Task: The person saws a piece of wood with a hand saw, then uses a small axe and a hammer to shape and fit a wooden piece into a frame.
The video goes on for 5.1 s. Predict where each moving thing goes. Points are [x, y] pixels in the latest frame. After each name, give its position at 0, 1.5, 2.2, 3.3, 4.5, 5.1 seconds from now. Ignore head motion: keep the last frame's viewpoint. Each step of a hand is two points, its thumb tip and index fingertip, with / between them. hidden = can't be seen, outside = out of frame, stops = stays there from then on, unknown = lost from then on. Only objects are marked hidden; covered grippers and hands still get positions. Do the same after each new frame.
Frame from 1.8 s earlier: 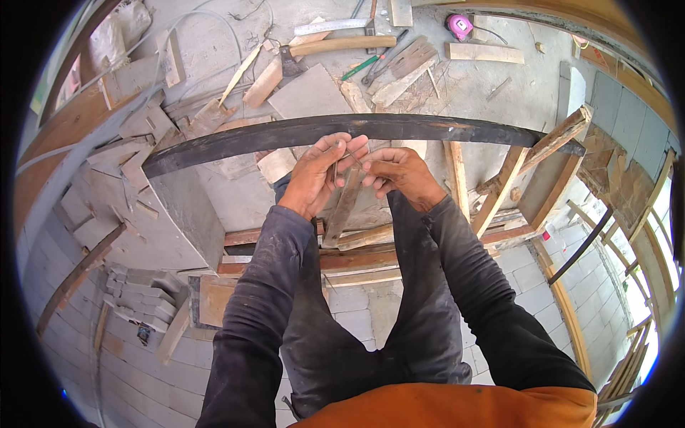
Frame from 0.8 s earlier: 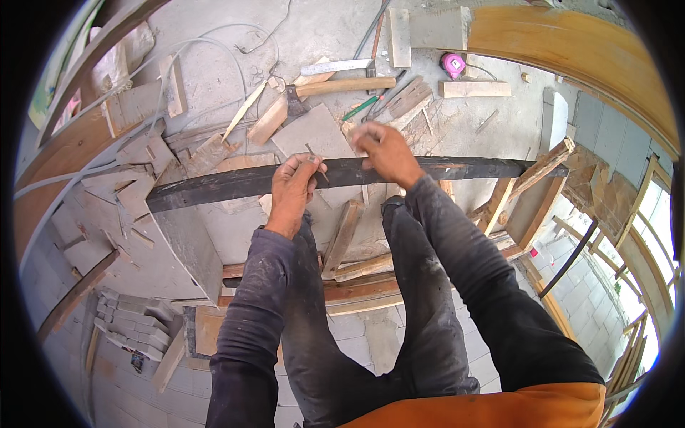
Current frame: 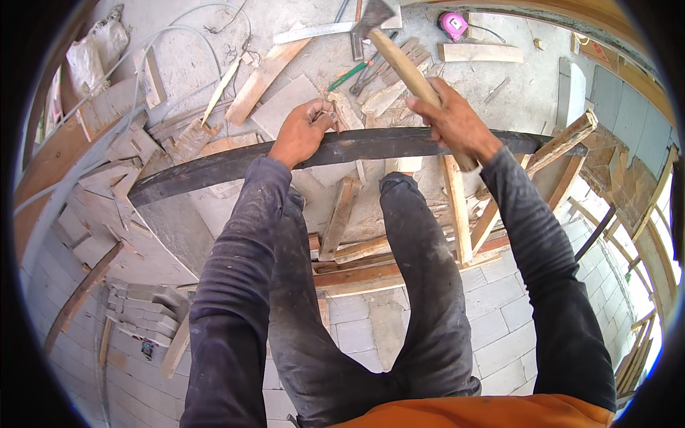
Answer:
small axe with wooden handle: [407, 73] [435, 35] [417, 103] [397, 77] [407, 160] [407, 160]
left hand: [333, 117]/[336, 117] [340, 115]/[340, 122] [337, 118]/[337, 126] [340, 118]/[339, 129] [325, 102]/[325, 117] [342, 113]/[341, 126]
right hand: [413, 97]/[419, 92] [428, 51]/outside [423, 131]/[423, 77] [412, 95]/[398, 54] [421, 204]/[427, 155] [424, 203]/[426, 154]

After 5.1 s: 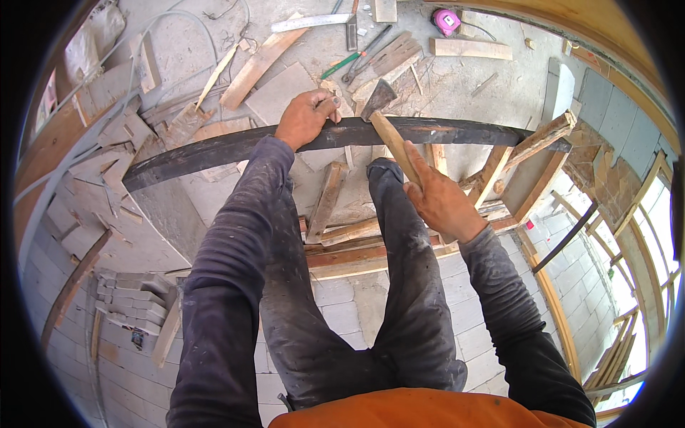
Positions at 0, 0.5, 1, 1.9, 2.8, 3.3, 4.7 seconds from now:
small axe with wooden handle: [396, 147] [397, 145] [412, 78] [419, 32] [396, 62] [413, 23] [391, 46]
left hand: [337, 101]/[335, 113] [338, 102]/[337, 109] [338, 100]/[338, 109] [342, 102]/[338, 114] [339, 106]/[337, 116] [284, 145]/[303, 167] [298, 125]/[302, 146]
right hand: [410, 187]/[414, 142] [411, 181]/[413, 136] [426, 113]/[427, 68] [416, 60]/[428, 23] [402, 84]/[405, 35] [422, 49]/[423, 13] [403, 73]/[398, 31]

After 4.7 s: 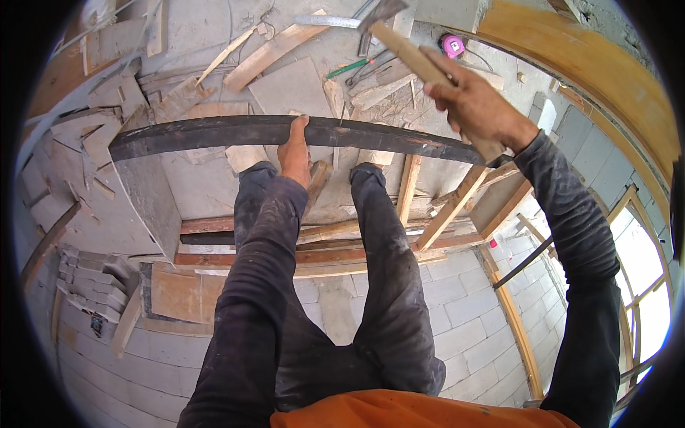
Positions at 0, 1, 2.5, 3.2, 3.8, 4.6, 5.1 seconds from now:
small axe with wooden handle: [421, 64] [458, 43] [409, 220] [391, 150] [408, 231] [379, 152] [439, 193]
left hand: [305, 117]/[304, 138] [306, 117]/[307, 134] [282, 107]/[306, 138] [290, 110]/[289, 134] [302, 120]/[332, 138] [285, 113]/[294, 132] [301, 125]/[333, 143]
right hand: [429, 90]/[427, 52] [454, 57]/[452, 28] [396, 242]/[410, 210] [405, 134]/[409, 99] [398, 251]/[403, 228] [397, 126]/[404, 92] [418, 216]/[426, 199]

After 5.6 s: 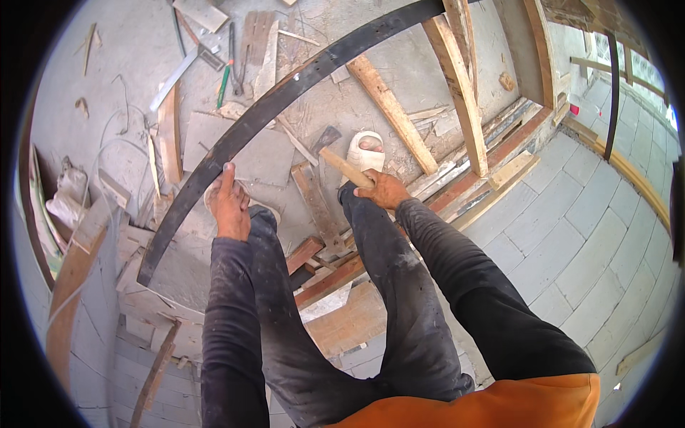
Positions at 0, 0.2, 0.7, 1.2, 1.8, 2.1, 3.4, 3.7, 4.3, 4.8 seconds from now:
pale wooden stud: [392, 113] [392, 113] [399, 115] [304, 177] [286, 211] [274, 214] stops
left hand: [229, 165]/[229, 173] [227, 170]/[229, 173] [262, 201]/[264, 202] [286, 187]/[272, 169] [281, 198]/[283, 193] [250, 175]/[254, 171] [244, 162]/[251, 163] [244, 165]/[252, 167] [236, 166]/[251, 166] [234, 160]/[253, 162]
right hand: [358, 191]/[366, 173] [362, 174]/[371, 151] [405, 148]/[415, 126] [303, 223]/[328, 173] [304, 240]/[319, 210] [300, 240]/[316, 210] stops

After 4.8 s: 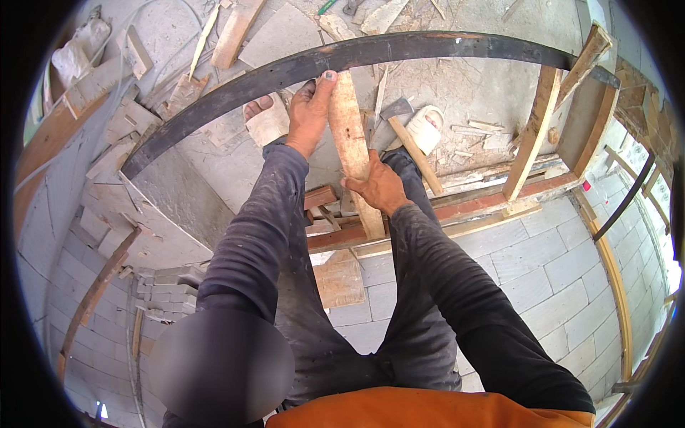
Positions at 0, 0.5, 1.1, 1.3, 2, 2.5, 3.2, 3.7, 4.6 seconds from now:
small axe with wooden handle: [412, 148] [412, 148] [422, 148] [470, 172] outside outside outside hidden outside
left hand: [331, 72]/[336, 84] [330, 74]/[335, 87] [326, 71]/[333, 85] [335, 76]/[339, 87] [342, 84]/[343, 92] [345, 82]/[345, 90] [346, 83]/[347, 88] [345, 83]/[347, 90] [348, 86]/[348, 94]
right hand: [344, 182]/[368, 160] [381, 153]/[406, 133] [431, 181]/[443, 174] [485, 220]/[492, 199] [458, 57]/[445, 9] [434, 20]/outside [428, 14]/outside unknown

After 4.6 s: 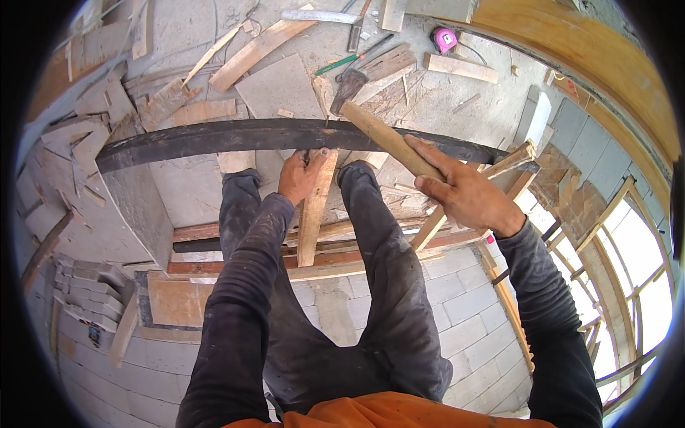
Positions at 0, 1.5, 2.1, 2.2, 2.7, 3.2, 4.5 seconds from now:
small axe with wooden handle: [386, 138] [416, 74] [379, 140] [389, 102] [396, 89] [383, 74] [420, 194]
left hand: [324, 152]/[318, 154] [327, 151]/[319, 153] [327, 151]/[318, 154] [325, 151]/[316, 155] [326, 151]/[317, 156] [328, 150]/[315, 153] [314, 150]/[303, 153]
right hand: [419, 183]/[414, 138] [434, 114]/[444, 75] [412, 176]/[404, 132] [428, 137]/[423, 98] [430, 124]/[429, 85] [415, 113]/[415, 74] [428, 244]/[438, 210]

